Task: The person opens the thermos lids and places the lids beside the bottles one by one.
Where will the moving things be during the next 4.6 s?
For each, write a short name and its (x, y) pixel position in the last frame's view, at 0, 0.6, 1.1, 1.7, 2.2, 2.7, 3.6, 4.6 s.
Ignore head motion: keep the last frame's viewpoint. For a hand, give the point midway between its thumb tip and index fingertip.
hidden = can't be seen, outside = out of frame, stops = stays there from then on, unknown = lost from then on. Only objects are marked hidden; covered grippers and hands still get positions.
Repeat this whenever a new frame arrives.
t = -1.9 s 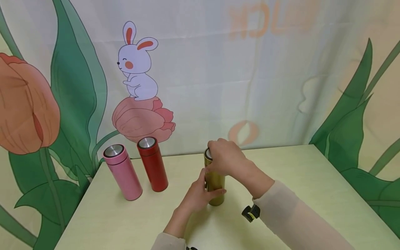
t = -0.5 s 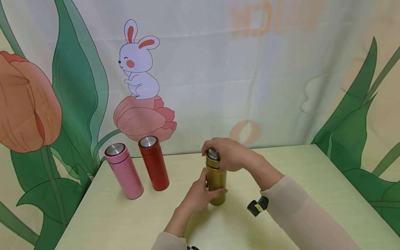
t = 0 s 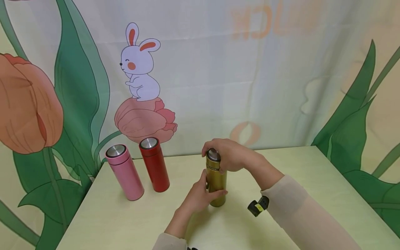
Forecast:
gold thermos lid: (214, 158) (215, 153) (222, 148) (233, 156) (237, 165) (237, 176) (236, 189) (237, 192)
right hand: (207, 160) (208, 155) (210, 151) (221, 155) (226, 160) (226, 168) (222, 181) (224, 185)

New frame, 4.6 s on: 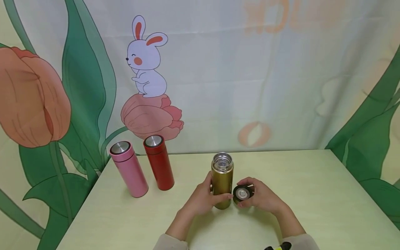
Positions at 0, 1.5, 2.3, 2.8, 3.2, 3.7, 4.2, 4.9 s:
gold thermos bottle: (222, 182) (222, 182) (217, 165) (216, 155) (217, 151) (218, 148) (218, 146) (218, 145)
gold thermos lid: (242, 194) (242, 193) (241, 177) (240, 170) (238, 165) (238, 161) stops
left hand: (218, 176) (218, 183) (214, 167) (213, 158) (214, 153) (214, 151) (214, 149) (210, 149)
right hand: (229, 187) (229, 185) (230, 170) (229, 163) (229, 158) (228, 155) stops

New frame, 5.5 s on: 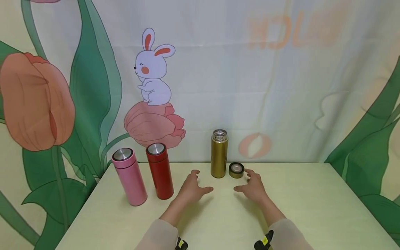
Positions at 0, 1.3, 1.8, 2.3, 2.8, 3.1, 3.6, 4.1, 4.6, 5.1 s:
red thermos bottle: (161, 172) (161, 172) (161, 172) (160, 172) (160, 172) (164, 173) (176, 176) (186, 176) (196, 178) (210, 181)
left hand: (201, 173) (160, 182) (159, 174) (161, 170) (162, 170) (165, 170) (175, 173) (185, 174) (193, 174) (206, 177)
right hand: (231, 172) (183, 186) (175, 180) (170, 180) (170, 180) (174, 178) (180, 178) (187, 177) (196, 178) (208, 180)

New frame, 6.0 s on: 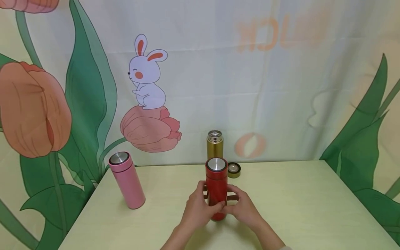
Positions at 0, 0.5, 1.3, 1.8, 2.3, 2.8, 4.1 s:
right hand: (212, 188) (213, 190) (212, 191) (219, 188) (217, 175) (208, 171) (207, 173)

